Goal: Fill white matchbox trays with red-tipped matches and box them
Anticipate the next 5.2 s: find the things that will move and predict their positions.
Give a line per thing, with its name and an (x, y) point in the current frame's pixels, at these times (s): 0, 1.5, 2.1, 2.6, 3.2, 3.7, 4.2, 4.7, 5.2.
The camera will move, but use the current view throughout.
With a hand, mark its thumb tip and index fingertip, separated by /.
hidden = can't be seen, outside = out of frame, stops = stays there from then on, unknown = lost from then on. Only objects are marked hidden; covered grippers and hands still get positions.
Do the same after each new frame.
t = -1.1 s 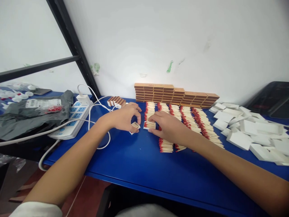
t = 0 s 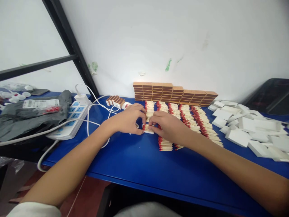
white matchbox tray: (148, 128) (150, 122) (149, 126) (149, 120) (150, 121) (150, 118) (150, 118) (161, 106) hidden
left hand: (143, 133)/(144, 126) (146, 127)/(143, 121) (146, 130)/(143, 123) (146, 123)/(144, 118) (147, 120)/(144, 120) (147, 116)/(147, 110) (148, 123)/(150, 109) (148, 123)/(151, 105) (136, 132)/(128, 123)
right hand: (150, 126)/(151, 128) (149, 125)/(150, 124) (148, 130)/(148, 125) (150, 124)/(149, 118) (150, 123)/(150, 123) (152, 117)/(150, 114) (152, 122)/(148, 116) (162, 111)/(161, 105) unknown

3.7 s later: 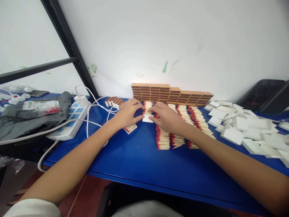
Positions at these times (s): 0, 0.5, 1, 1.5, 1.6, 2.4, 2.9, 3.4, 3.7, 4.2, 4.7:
white matchbox tray: (148, 118) (148, 118) (158, 107) hidden hidden hidden hidden hidden hidden hidden hidden
white matchbox tray: (131, 128) (131, 128) (131, 128) (132, 126) (133, 126) (138, 132) (146, 127) (146, 123) (146, 122) (148, 118) (227, 110)
left hand: (145, 116)/(145, 111) (146, 123)/(148, 110) (146, 123)/(149, 106) (134, 131)/(126, 123) (133, 133)/(126, 125) (134, 138)/(136, 133) (142, 132)/(145, 125) (145, 124)/(144, 121) (142, 121)/(139, 118) (145, 129)/(148, 108) (140, 115)/(138, 102)
right hand: (150, 117)/(148, 114) (150, 122)/(146, 116) (159, 111)/(158, 105) unknown

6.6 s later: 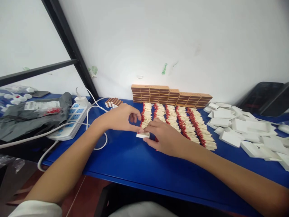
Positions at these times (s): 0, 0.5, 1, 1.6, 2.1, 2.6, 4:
white matchbox tray: (143, 134) (145, 127) (145, 128) (223, 113) hidden hidden hidden
white matchbox tray: (131, 111) (131, 111) (131, 111) (131, 111) (131, 111) (132, 112) (146, 132)
left hand: (142, 131)/(140, 123) (143, 126)/(137, 128) (143, 138)/(145, 114) (145, 132)/(148, 109) (128, 115)/(128, 108) (133, 114)/(136, 110) (150, 135)/(151, 133)
right hand: (145, 138)/(144, 136) (147, 128)/(146, 124) (147, 132)/(147, 126) (228, 110)/(237, 109) (227, 106)/(233, 108) (218, 107)/(221, 109) (215, 106)/(218, 108)

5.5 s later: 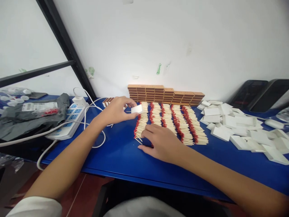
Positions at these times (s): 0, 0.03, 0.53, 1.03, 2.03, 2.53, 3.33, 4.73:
white matchbox tray: (136, 108) (136, 108) (142, 107) (144, 115) hidden hidden hidden hidden
white matchbox tray: hidden hidden hidden hidden (121, 117) (127, 117) (153, 121) (157, 116)
left hand: (138, 114)/(137, 110) (137, 113)/(136, 109) (142, 104)/(144, 108) (146, 109)/(147, 114) (125, 120)/(125, 112) (129, 120)/(128, 117) (154, 129)/(157, 115) (150, 122)/(153, 115)
right hand: (140, 143)/(144, 140) (139, 145)/(143, 141) (140, 135)/(140, 136) (149, 124)/(146, 108) (216, 106)/(228, 105) (208, 100)/(211, 99) (157, 119)/(157, 123) (163, 116)/(160, 115)

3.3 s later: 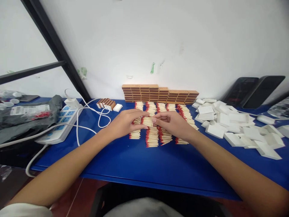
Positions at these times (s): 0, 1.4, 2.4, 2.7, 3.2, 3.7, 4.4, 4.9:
white matchbox tray: (147, 121) (152, 116) hidden hidden hidden hidden hidden hidden
left hand: (148, 129)/(151, 115) (144, 122)/(148, 115) (121, 112)/(119, 106) (123, 112)/(122, 113) (134, 112)/(135, 111) (121, 107)/(115, 105) (115, 104)/(110, 100) (124, 112)/(120, 109)
right hand: (151, 119)/(151, 124) (158, 116)/(155, 115) unknown

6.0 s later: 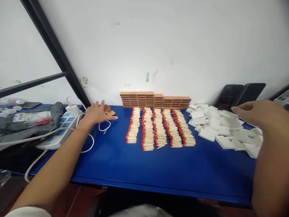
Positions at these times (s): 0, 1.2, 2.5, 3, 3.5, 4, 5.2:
bunch of brown matchboxes: (108, 111) (121, 117) (121, 117) (121, 114) stops
orange-brown matchbox: hidden (123, 122) (123, 122) (119, 123) (117, 124) (138, 123) (146, 126)
left hand: (117, 118)/(103, 100) (125, 121)/(125, 110) (126, 123)/(121, 118) (123, 123)/(121, 117) (122, 122)/(118, 122) (140, 127)/(138, 119) (147, 131)/(146, 122)
right hand: (232, 109)/(236, 111) (219, 105)/(221, 107) (215, 106)/(217, 108) (214, 106)/(216, 108) (212, 106)/(214, 108) (156, 120)/(157, 114) (149, 124)/(152, 125)

